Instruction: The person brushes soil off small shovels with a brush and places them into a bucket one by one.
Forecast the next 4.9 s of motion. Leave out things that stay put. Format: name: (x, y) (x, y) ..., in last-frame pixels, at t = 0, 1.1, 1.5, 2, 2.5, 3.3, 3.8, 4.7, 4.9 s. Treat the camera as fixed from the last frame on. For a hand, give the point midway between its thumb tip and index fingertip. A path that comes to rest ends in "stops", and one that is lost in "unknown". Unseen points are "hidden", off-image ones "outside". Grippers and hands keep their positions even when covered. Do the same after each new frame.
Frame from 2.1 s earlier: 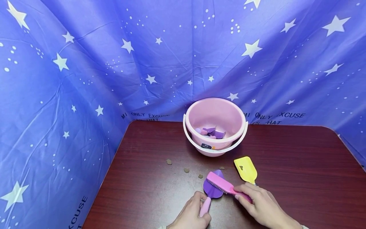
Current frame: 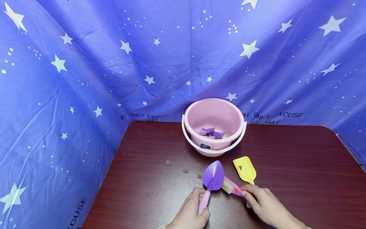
pink scrub brush: (236, 190) (236, 192) (240, 182) (243, 180) (233, 193) (240, 184) (244, 179) (250, 176) (251, 176)
left hand: (211, 202) (216, 205) (215, 206) (214, 203) (213, 198) (215, 201) (213, 202) (206, 196) (205, 195)
right hand: (246, 194) (245, 195) (250, 188) (254, 187) (243, 197) (250, 190) (255, 187) (263, 183) (264, 184)

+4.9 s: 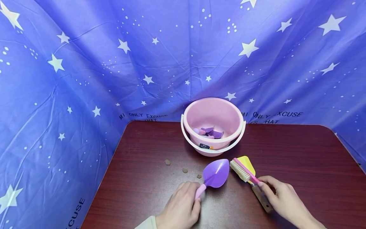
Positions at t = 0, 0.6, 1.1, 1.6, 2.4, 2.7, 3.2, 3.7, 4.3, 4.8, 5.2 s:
pink scrub brush: (250, 176) (253, 175) (254, 174) (256, 173) (259, 173) (260, 172) (260, 172) (261, 172) (265, 171) stops
purple shovel with pink handle: (211, 180) (211, 165) (211, 147) (214, 132) (219, 125) (219, 128) (220, 134) (222, 134) (222, 134) (217, 134) (217, 134)
left hand: (204, 195) (204, 183) (204, 164) (208, 147) (214, 135) (216, 134) (220, 134) (221, 133) (221, 133) (219, 132) (219, 136)
right hand: (263, 183) (266, 183) (269, 183) (271, 181) (274, 180) (275, 180) (275, 180) (276, 180) (280, 179) (282, 179) (283, 179)

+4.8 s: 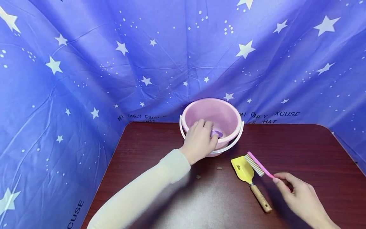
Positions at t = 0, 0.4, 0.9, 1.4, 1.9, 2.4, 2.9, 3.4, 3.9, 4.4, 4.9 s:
pink scrub brush: (265, 170) (265, 170) (265, 170) (267, 169) (270, 168) stops
left hand: (217, 133) (217, 136) (223, 150) (236, 172) (245, 187) (255, 195) (266, 201) (270, 203) (263, 204) (251, 197) (249, 193)
right hand: (280, 178) (281, 178) (281, 179) (284, 178) (286, 177) stops

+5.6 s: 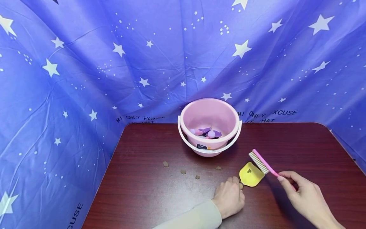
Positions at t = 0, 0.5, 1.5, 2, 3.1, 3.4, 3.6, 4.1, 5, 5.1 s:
pink scrub brush: (269, 167) (266, 169) (253, 173) (247, 176) (234, 186) (236, 185) (238, 183) (242, 179) (236, 180) (235, 181)
yellow shovel with wooden handle: (245, 182) (240, 181) (228, 178) (222, 179) (216, 182) stops
left hand: (245, 190) (240, 189) (228, 187) (222, 187) (216, 191) stops
right hand: (285, 177) (282, 178) (267, 182) (259, 185) (245, 193) (246, 192) (248, 191) (253, 185) (248, 188) (246, 189)

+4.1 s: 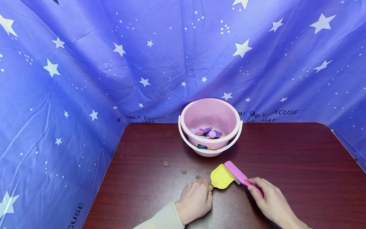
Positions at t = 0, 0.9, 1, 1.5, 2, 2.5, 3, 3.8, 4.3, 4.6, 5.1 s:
pink scrub brush: (243, 179) (237, 180) (235, 182) (235, 183) (242, 179) (250, 174) (251, 172) (249, 178) (240, 185) (239, 186) (247, 180)
yellow shovel with wooden handle: (214, 183) (215, 182) (215, 182) (216, 182) (216, 183) (217, 182) (218, 180) (220, 177) (223, 174) (222, 174) (223, 178)
left hand: (214, 193) (214, 192) (214, 192) (215, 192) (216, 192) (216, 193) (216, 190) (218, 187) (221, 183) stops
right hand: (254, 185) (249, 188) (247, 189) (246, 191) (253, 186) (261, 181) (265, 180) (259, 184) (251, 190) (249, 191) (257, 185)

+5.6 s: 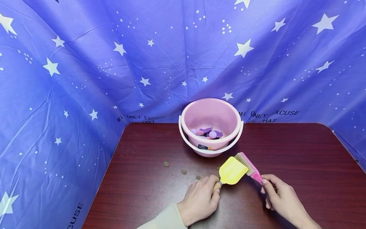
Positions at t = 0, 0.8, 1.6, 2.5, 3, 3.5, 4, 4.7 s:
pink scrub brush: (255, 174) (243, 187) (247, 185) (256, 174) (259, 175) (263, 174) (267, 172) (270, 172)
yellow shovel with wooden handle: (224, 179) (225, 177) (225, 180) (223, 181) (223, 180) (222, 173) (220, 160) (215, 138)
left hand: (223, 189) (224, 186) (224, 189) (222, 190) (222, 189) (219, 182) (216, 170) (211, 150)
right hand: (266, 181) (254, 192) (258, 189) (266, 183) (270, 185) (273, 185) (277, 183) (279, 182)

